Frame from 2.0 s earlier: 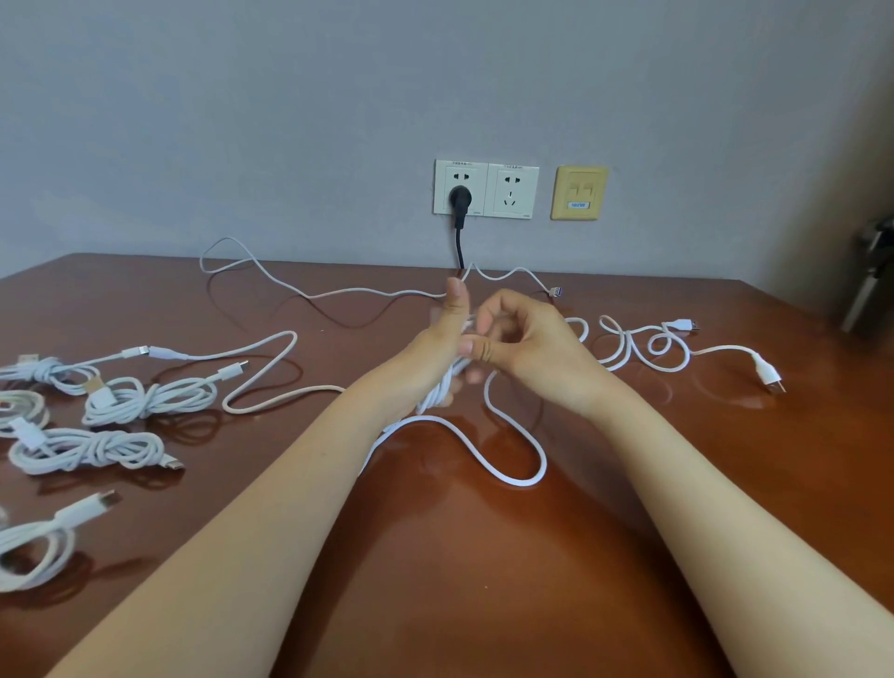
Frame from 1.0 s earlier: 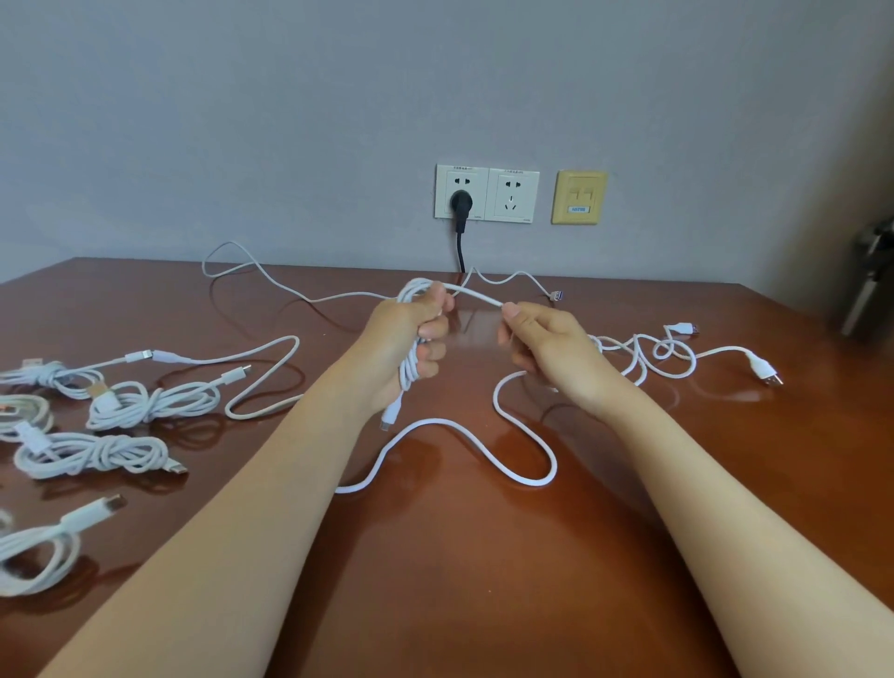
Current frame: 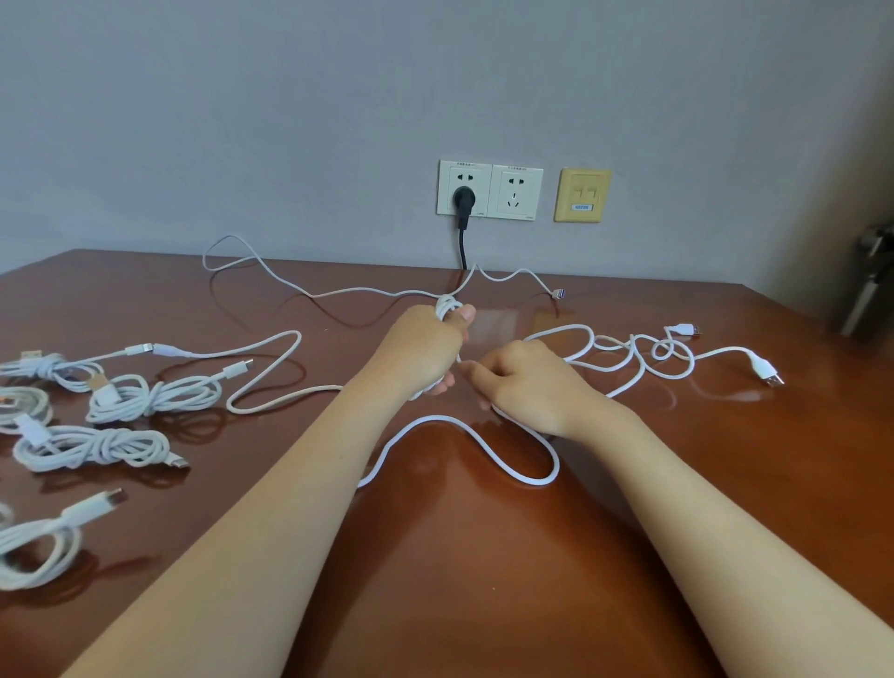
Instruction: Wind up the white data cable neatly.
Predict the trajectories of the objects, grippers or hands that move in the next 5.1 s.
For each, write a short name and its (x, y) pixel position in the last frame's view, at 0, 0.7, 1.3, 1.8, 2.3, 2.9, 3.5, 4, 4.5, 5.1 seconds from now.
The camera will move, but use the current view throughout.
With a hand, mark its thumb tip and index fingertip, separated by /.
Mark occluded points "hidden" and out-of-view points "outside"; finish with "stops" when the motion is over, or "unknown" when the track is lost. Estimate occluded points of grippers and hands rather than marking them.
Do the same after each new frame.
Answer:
white data cable: (446, 315) (387, 331) (391, 342) (445, 380) (441, 399) (421, 348) (406, 333) (391, 330) (373, 331) (455, 374)
left hand: (467, 303)/(466, 339) (385, 261)/(398, 287) (421, 273)/(419, 310) unknown
right hand: (461, 360)/(490, 407) (454, 355)/(478, 392) (468, 346)/(467, 351) (474, 330)/(474, 336) (465, 338)/(497, 280) (491, 300)/(490, 326) (462, 327)/(462, 369) (450, 339)/(458, 380) (450, 351)/(472, 375) (462, 323)/(520, 320)

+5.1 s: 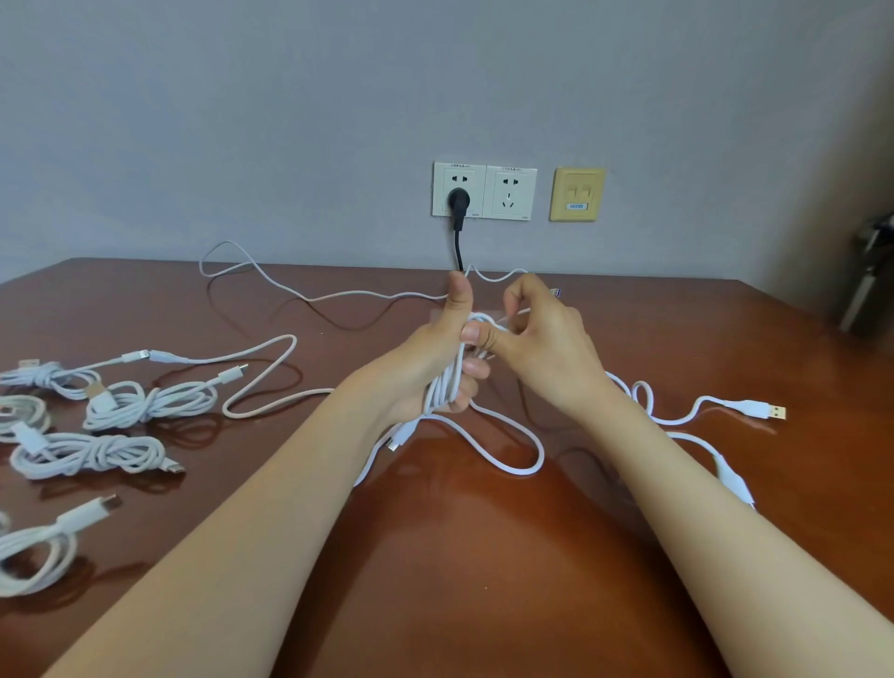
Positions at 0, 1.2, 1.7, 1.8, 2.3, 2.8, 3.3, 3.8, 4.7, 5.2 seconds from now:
white data cable: (447, 375) (459, 400) (476, 400) (477, 397) (485, 386) (456, 318) (476, 337) (460, 323) (462, 335) (422, 324)
right hand: (454, 324)/(511, 321) (466, 312)/(487, 355) (489, 316)/(520, 346) unknown

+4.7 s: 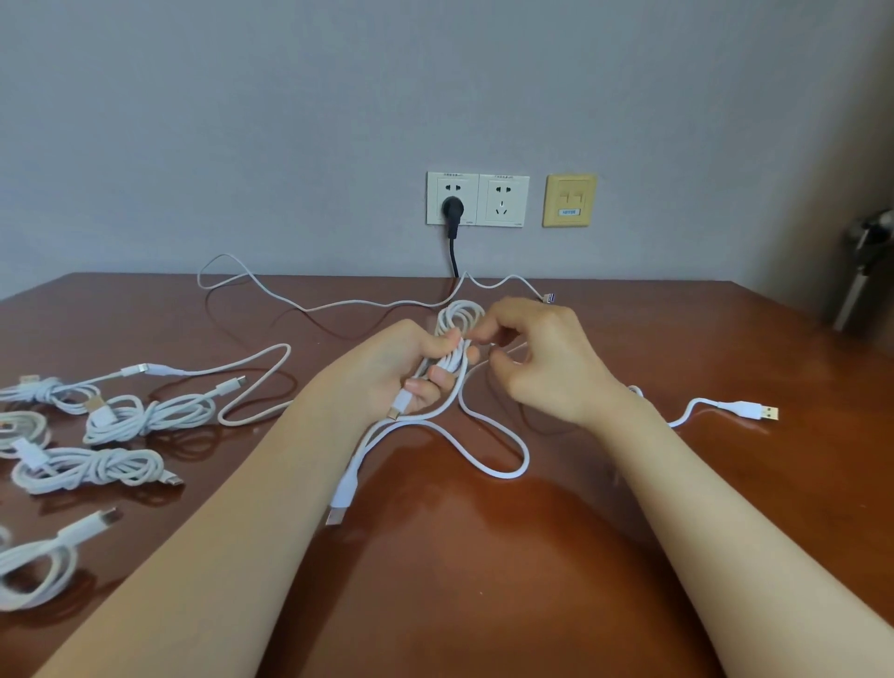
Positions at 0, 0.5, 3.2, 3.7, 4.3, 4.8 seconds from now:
white data cable: (455, 343) (416, 333) (489, 392) (518, 381) (531, 353) (499, 312)
left hand: (459, 342)/(471, 348) (428, 332)/(441, 324) (503, 374)/(502, 395) (536, 343)/(544, 378) (533, 324)/(553, 370) (491, 283)/(520, 335)
right hand: (501, 350)/(475, 346) (442, 377)/(418, 351) (500, 294)/(540, 353) (539, 273)/(561, 340) (534, 269)/(509, 310) (532, 268)/(491, 315)

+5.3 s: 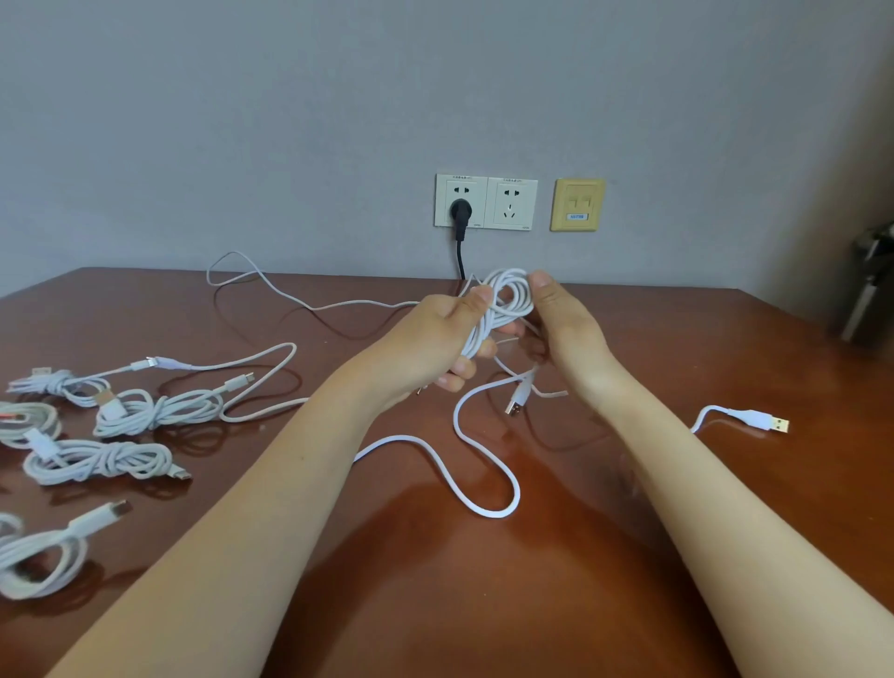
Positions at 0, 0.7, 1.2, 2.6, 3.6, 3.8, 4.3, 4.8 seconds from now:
white data cable: (494, 310) (491, 315) (489, 315) (486, 354) (500, 354) (532, 370) (495, 318) (464, 310)
left hand: (491, 282)/(512, 331) (472, 300)/(509, 339) (473, 292)/(491, 313) (479, 337)/(469, 346) (515, 326)/(491, 349) (540, 361)/(516, 365) (504, 295)/(526, 334) (456, 286)/(484, 314)
right hand: (531, 270)/(498, 305) (523, 275)/(500, 317) (523, 277)/(494, 306) (488, 331)/(495, 330) (505, 294)/(521, 350) (502, 320)/(536, 367) (504, 316)/(505, 329) (490, 326)/(482, 333)

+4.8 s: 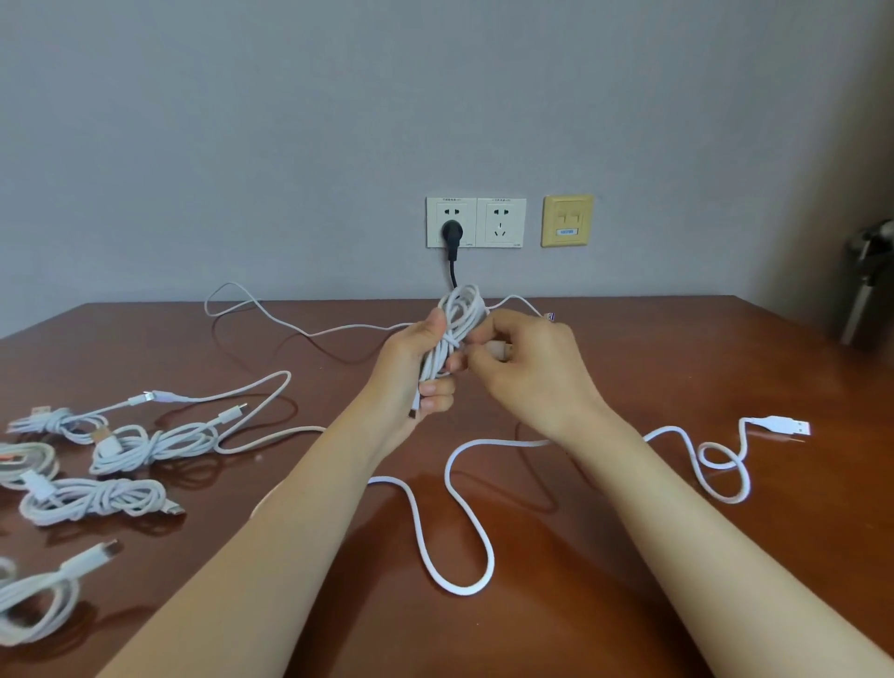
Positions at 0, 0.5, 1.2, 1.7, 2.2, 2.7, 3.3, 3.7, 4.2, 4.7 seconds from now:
white data cable: (451, 333) (451, 384) (484, 378) (475, 336) (467, 333) (490, 358) (470, 349) (472, 352) (457, 329) (456, 335)
left hand: (442, 310)/(471, 337) (453, 345)/(475, 358) (513, 342)/(495, 350) (505, 338)/(492, 351) (482, 334)/(486, 324) (496, 328)/(492, 336) (471, 324)/(460, 317) (441, 327)/(461, 310) (487, 321)/(466, 319) (455, 323)/(467, 320)
right hand: (478, 347)/(470, 355) (451, 337)/(453, 351) (490, 311)/(491, 327) (486, 309)/(488, 294) (477, 316)/(465, 296) (498, 317)/(482, 311) (486, 314)/(471, 299) (493, 301)/(481, 312) (475, 302)/(467, 301) (486, 296)/(481, 302)

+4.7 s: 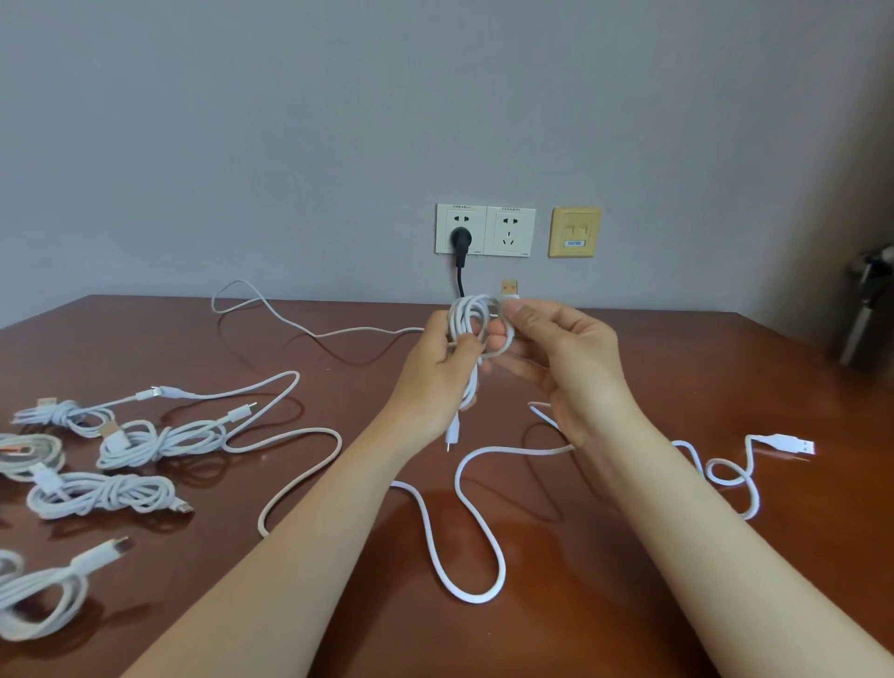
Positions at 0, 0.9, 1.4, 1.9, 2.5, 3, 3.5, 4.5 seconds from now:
white data cable: (471, 343) (491, 358) (492, 352) (489, 352) (467, 362) (414, 384) (262, 353) (219, 394)
long white USB cable: (476, 600) (476, 600) (476, 600) (476, 600) (476, 600) (476, 600) (476, 600) (478, 557)
left hand: (468, 331)/(482, 328) (498, 374)/(514, 345) (498, 354)/(514, 336) (499, 346)/(509, 326) (460, 327)/(459, 314) (406, 373)/(428, 332) (255, 352)/(264, 320) (190, 397)/(197, 374)
right hand: (503, 305)/(498, 311) (486, 371)/(498, 375) (490, 337)/(485, 346) (493, 328)/(486, 341) (467, 342)/(465, 332) (392, 383)/(415, 374) (288, 353)/(284, 327) (389, 349)/(378, 363)

